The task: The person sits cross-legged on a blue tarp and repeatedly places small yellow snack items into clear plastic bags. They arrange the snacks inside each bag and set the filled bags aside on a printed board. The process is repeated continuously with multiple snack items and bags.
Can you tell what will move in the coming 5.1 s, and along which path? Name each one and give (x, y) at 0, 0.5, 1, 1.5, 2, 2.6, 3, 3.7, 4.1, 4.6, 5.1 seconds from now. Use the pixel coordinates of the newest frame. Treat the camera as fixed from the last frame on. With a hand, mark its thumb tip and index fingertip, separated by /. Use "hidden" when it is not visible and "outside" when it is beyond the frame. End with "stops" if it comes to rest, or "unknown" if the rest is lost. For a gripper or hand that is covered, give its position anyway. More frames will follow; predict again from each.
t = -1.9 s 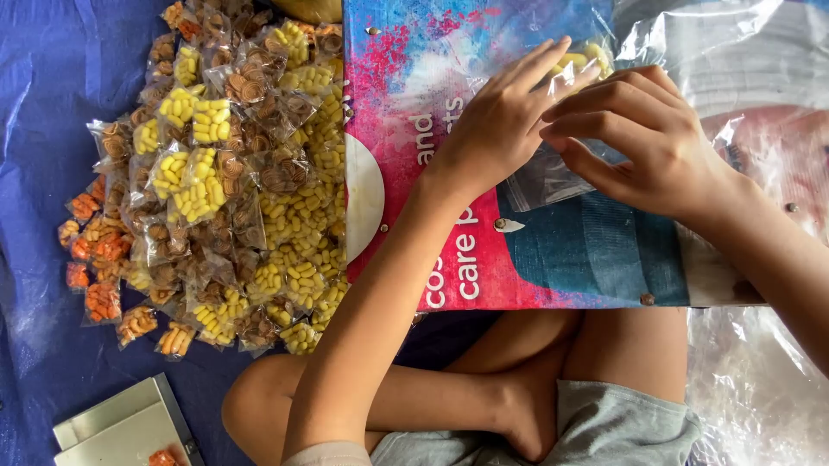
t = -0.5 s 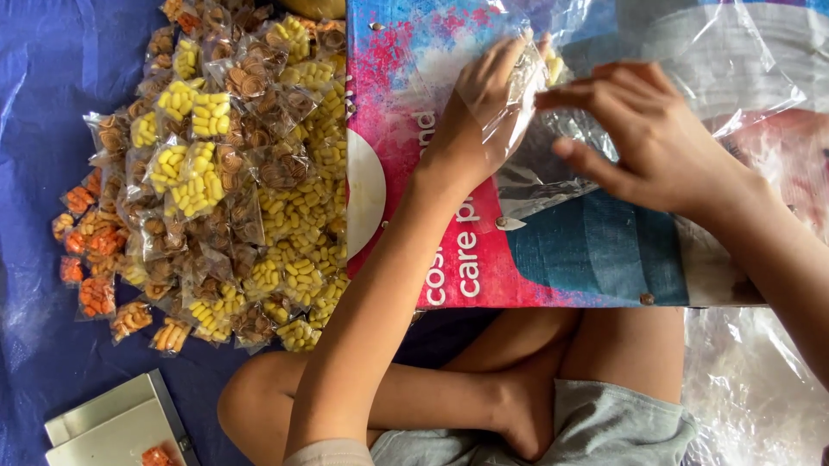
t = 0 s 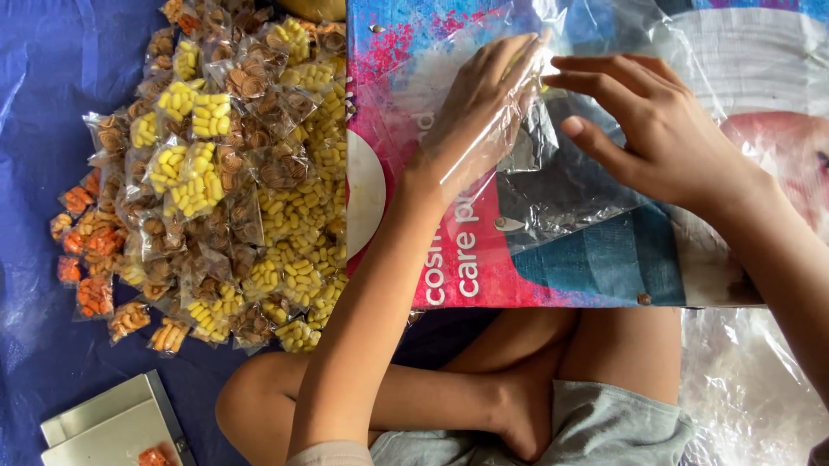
large clear plastic bag: (570, 110) (557, 117) (538, 127) (555, 119) (548, 126) (543, 132) (535, 127) (531, 133) (501, 156) (504, 154) (506, 152)
small packet of yellow snacks: (540, 78) (544, 86) (528, 100) (531, 68) (552, 41) (571, 40) (415, 78) stops
left hand: (517, 89)/(533, 42) (514, 101)/(543, 32) (538, 111)/(544, 37) (520, 74)/(552, 33) (512, 81)/(521, 62) (498, 90)/(542, 60) (507, 102)/(531, 71) (460, 173)/(463, 99) (537, 249)/(504, 184) (579, 306)/(551, 247) (522, 250)/(492, 217)
right hand: (566, 127)/(549, 79) (578, 99)/(559, 61) (574, 116)/(556, 84) (525, 243)/(502, 195) (523, 271)/(497, 227) (536, 288)/(502, 247) (537, 288)/(504, 250) (557, 226)/(541, 182) (574, 212)/(560, 173) (572, 207)/(579, 171) (580, 205)/(568, 163)

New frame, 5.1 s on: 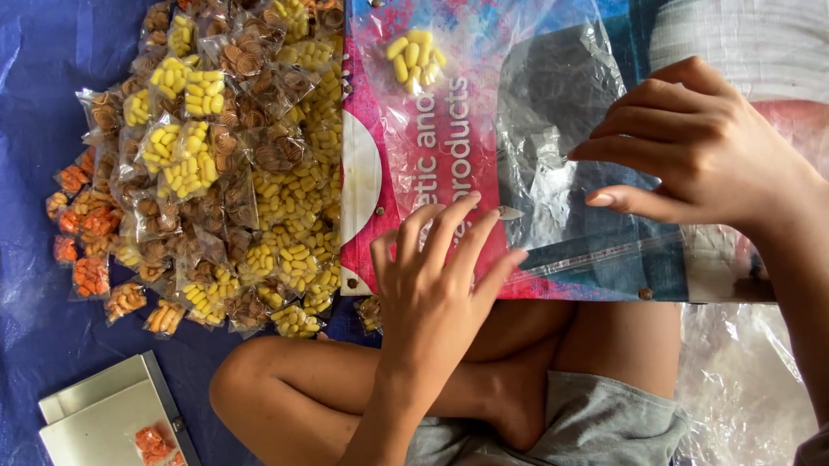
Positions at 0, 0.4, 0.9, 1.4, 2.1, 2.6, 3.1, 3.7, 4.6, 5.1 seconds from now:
large clear plastic bag: (512, 145) (517, 146) (527, 141) (558, 148) (563, 158) (580, 176) (587, 172) (554, 163) (548, 167) (549, 168)
small packet of yellow snacks: (416, 58) (416, 58) (416, 58) (416, 58) (420, 101) (432, 117) (434, 118) (403, 90) stops
left hand: (524, 250)/(494, 215) (502, 246)/(503, 224) (518, 216)/(520, 211) (584, 255)/(585, 249) (619, 268)/(614, 265) (623, 274)/(601, 252) (503, 208)/(488, 138) (448, 171)/(426, 96) (327, 196)/(298, 171) (315, 209)/(303, 171)
right hand: (588, 204)/(577, 158) (612, 199)/(581, 138) (551, 329)/(522, 284) (507, 231)/(489, 176) (448, 195)/(435, 130) (489, 215)/(466, 153) (505, 224)/(486, 171) (563, 279)/(526, 218) (593, 337)/(555, 256) (593, 342)/(562, 258)

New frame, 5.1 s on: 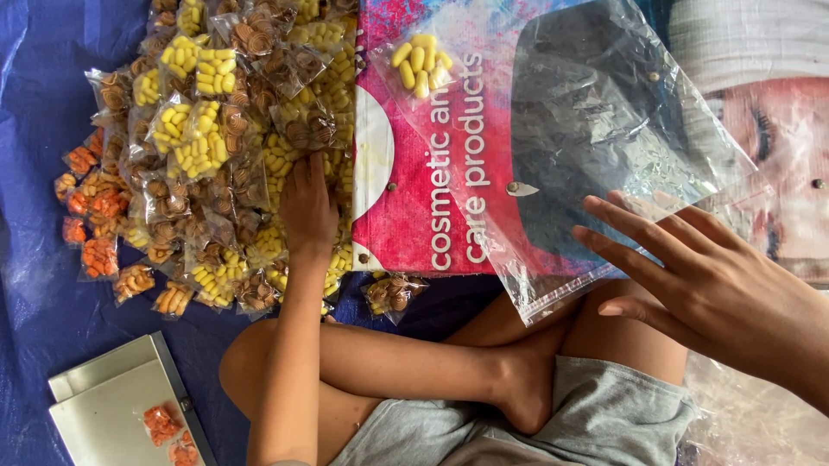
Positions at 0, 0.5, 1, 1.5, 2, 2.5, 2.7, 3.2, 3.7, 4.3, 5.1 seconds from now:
small packet of yellow snacks: hidden (307, 206) (325, 252) (622, 323) (658, 307) (631, 227) (629, 203) (614, 196) (601, 178) (549, 145) (511, 98)
small packet of yellow snacks: hidden (291, 186) (261, 227) (549, 281) (445, 161) (462, 157) (460, 156) (463, 156) stops
small packet of yellow snacks: hidden (272, 176) (196, 208) (485, 246) (396, 142) (417, 139) (416, 138) (417, 139) (419, 141) stops
left hand: (324, 191)/(314, 151) (289, 192)/(270, 159) (232, 246)/(184, 188) (515, 288)/(483, 215) (415, 169)/(391, 126) (432, 161)/(416, 124) (433, 162)/(415, 123) (435, 162)/(415, 120) (438, 164)/(418, 121) (441, 164)/(423, 121) (444, 162)/(425, 124)
right hand: (608, 317)/(579, 231) (616, 313)/(588, 240) (655, 356)/(658, 292) (608, 365)/(629, 298) (670, 320)/(656, 278) (653, 267)/(656, 213) (640, 243)/(660, 206) (621, 260)/(629, 228) (607, 273)/(609, 210) (559, 258)/(558, 154) (561, 195)/(531, 130)

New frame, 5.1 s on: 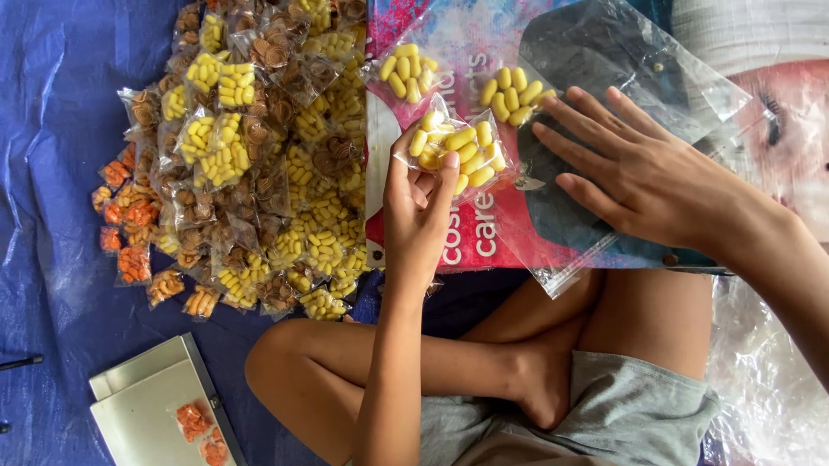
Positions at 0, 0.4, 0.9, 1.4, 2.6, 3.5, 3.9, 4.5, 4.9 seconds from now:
large clear plastic bag: (563, 123) (564, 111) (560, 105) (559, 87) (610, 122) (605, 125) (608, 129) stops
small packet of yellow snacks: (514, 96) (504, 79) (485, 71) (470, 50) (528, 42) (516, 34) stops
small packet of yellow snacks: (475, 155) (476, 153) (475, 154) (480, 154) (486, 161) (486, 162) (487, 163) (505, 184) (498, 175)
small packet of yellow snacks: (433, 140) (433, 138) (433, 139) (437, 138) (444, 144) (445, 144) (444, 143) (466, 159) (461, 152)
left hand: (452, 160)/(434, 124) (453, 159)/(433, 120) (454, 162)/(434, 123) (456, 160)/(438, 120) (460, 168)/(443, 125) (462, 167)/(445, 124) (463, 168)/(448, 126) (479, 191)/(470, 136) (474, 178)/(465, 130)
right hand: (567, 187)/(536, 125) (528, 173)/(520, 99) (537, 126)/(510, 81) (512, 116)/(489, 59) (538, 130)/(532, 67) (521, 139)/(526, 60) (555, 170)/(545, 100) (583, 181)/(561, 129) (601, 236)/(576, 156)

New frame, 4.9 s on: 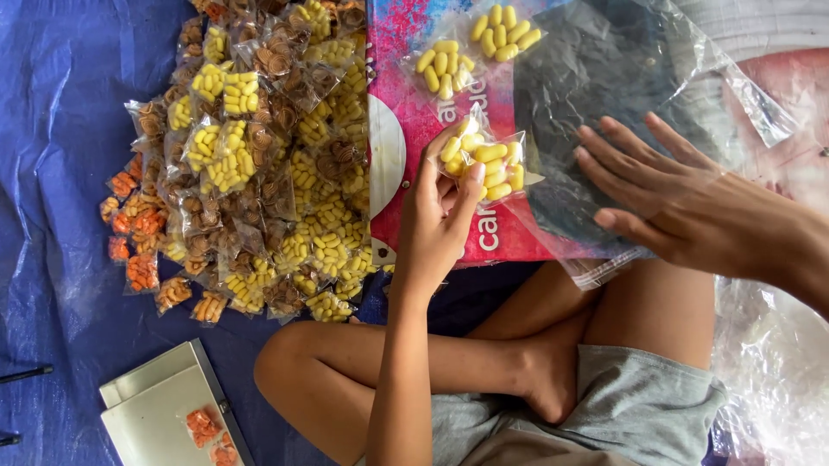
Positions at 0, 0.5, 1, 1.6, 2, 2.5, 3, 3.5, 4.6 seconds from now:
small packet of yellow snacks: (499, 170) (498, 169) (519, 174) (732, 233) (739, 248) (738, 205) (717, 184) (683, 131) (619, 56)
small packet of yellow snacks: (462, 149) (458, 152) (472, 171) (490, 168) stops
left hand: (476, 173)/(465, 127) (471, 169)/(462, 128) (478, 180)/(482, 146) (498, 179)/(496, 149) (495, 179)/(496, 152) (502, 179)/(500, 151) stops
right hand: (601, 226)/(574, 149) (606, 253)/(611, 185) (543, 204)/(512, 174) (762, 263)/(750, 229) (766, 276)/(744, 243) (745, 241)/(747, 205) (714, 221)/(724, 178) (664, 221)/(698, 139) (635, 155)/(623, 88)

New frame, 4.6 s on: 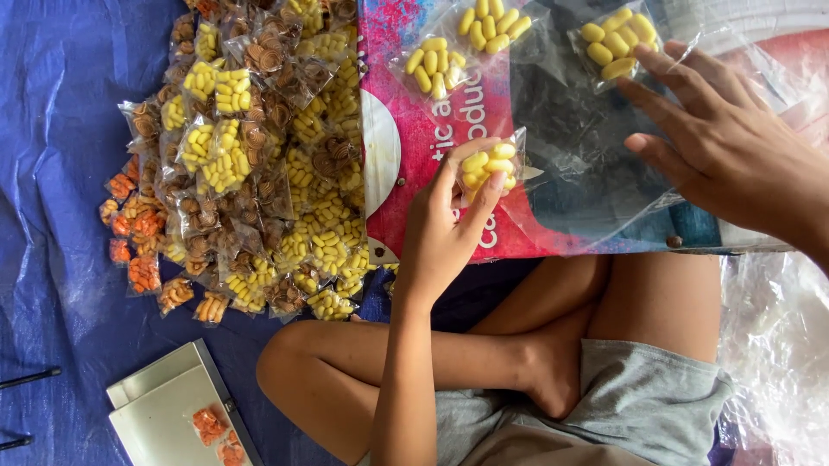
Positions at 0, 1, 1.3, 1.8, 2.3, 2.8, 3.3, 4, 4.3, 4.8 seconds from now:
small packet of yellow snacks: (618, 43) (572, 12) (553, 12) (542, 7) hidden hidden hidden hidden hidden outside
left hand: (498, 179)/(496, 148) (499, 183)/(497, 150) (502, 179)/(500, 149) (501, 180)/(501, 150) (499, 178)/(500, 149) (502, 179)/(498, 155) (504, 179)/(500, 154) (502, 178)/(498, 150) (502, 177)/(497, 149) (495, 196)/(489, 169)
right hand: (636, 147)/(622, 77) (585, 103)/(594, 26) (588, 71)/(577, 25) (564, 66)/(551, 6) (549, 54)/(570, 38) (540, 59)/(547, 14) unknown

